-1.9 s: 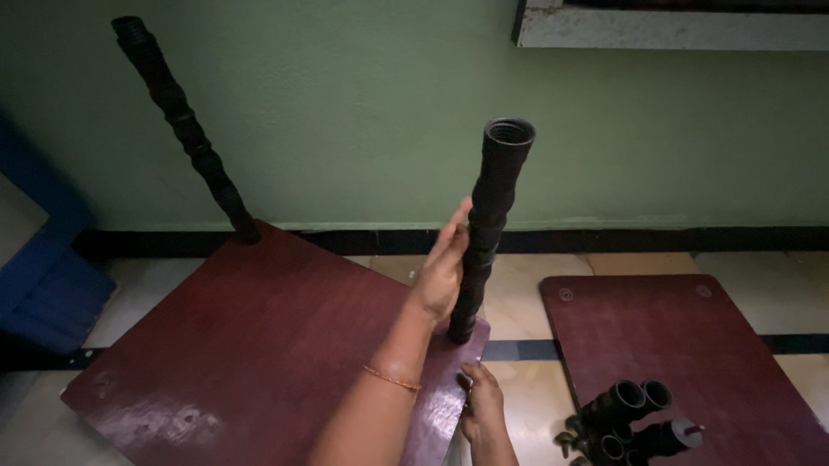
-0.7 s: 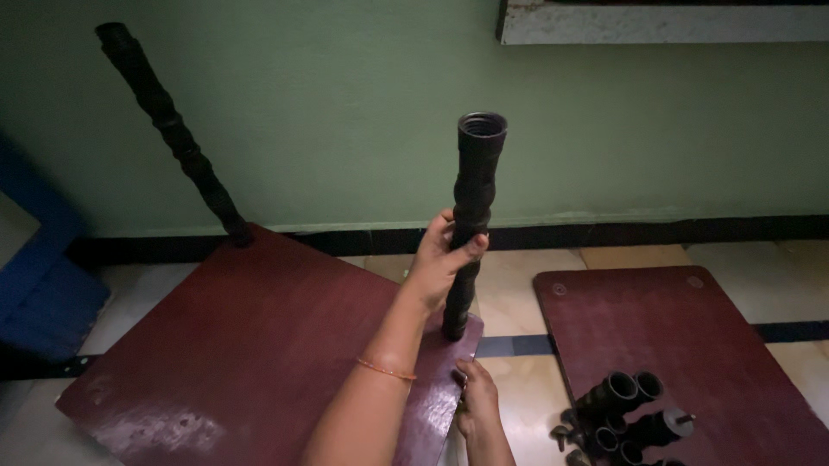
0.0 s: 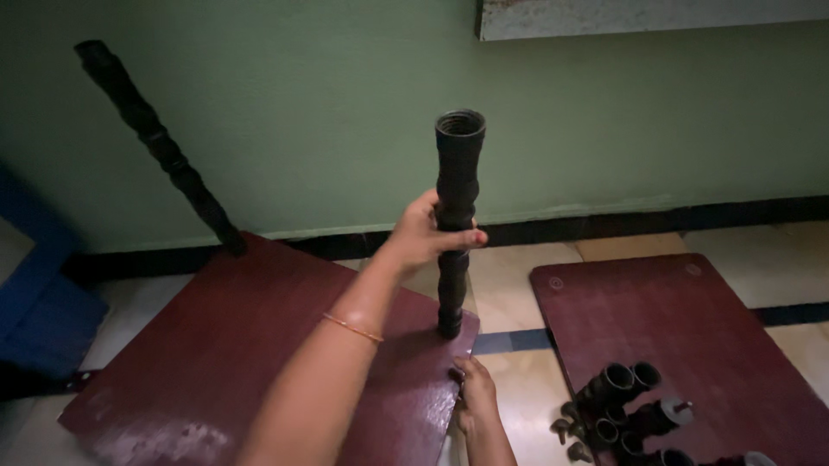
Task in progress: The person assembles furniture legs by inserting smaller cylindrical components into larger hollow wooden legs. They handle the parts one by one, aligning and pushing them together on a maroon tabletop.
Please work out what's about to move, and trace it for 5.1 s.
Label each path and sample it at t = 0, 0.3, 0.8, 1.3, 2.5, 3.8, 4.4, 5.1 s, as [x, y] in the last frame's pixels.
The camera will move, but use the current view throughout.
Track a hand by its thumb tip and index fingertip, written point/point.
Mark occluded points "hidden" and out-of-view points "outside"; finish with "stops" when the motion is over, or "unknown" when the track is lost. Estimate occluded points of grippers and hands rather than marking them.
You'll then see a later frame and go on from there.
left hand: [480, 235]/[471, 206] [473, 233]/[478, 196] [475, 223]/[464, 196] [469, 227]/[467, 208] [486, 149]/[486, 116] [478, 147]/[509, 115] [499, 142]/[447, 121] [490, 158]/[498, 99]

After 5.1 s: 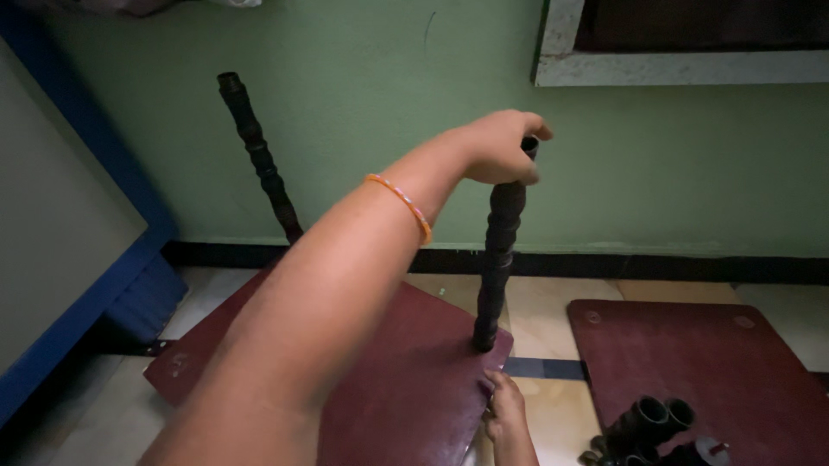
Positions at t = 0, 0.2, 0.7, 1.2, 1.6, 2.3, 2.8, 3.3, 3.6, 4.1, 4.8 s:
left hand: [544, 180]/[554, 131] [529, 173]/[512, 131] [529, 179]/[518, 116] [529, 190]/[510, 113] [524, 201]/[509, 124] [536, 222]/[504, 172] [513, 225]/[503, 175] [521, 232]/[511, 198] [508, 243]/[509, 205] [519, 246]/[511, 204] [518, 235]/[507, 213]

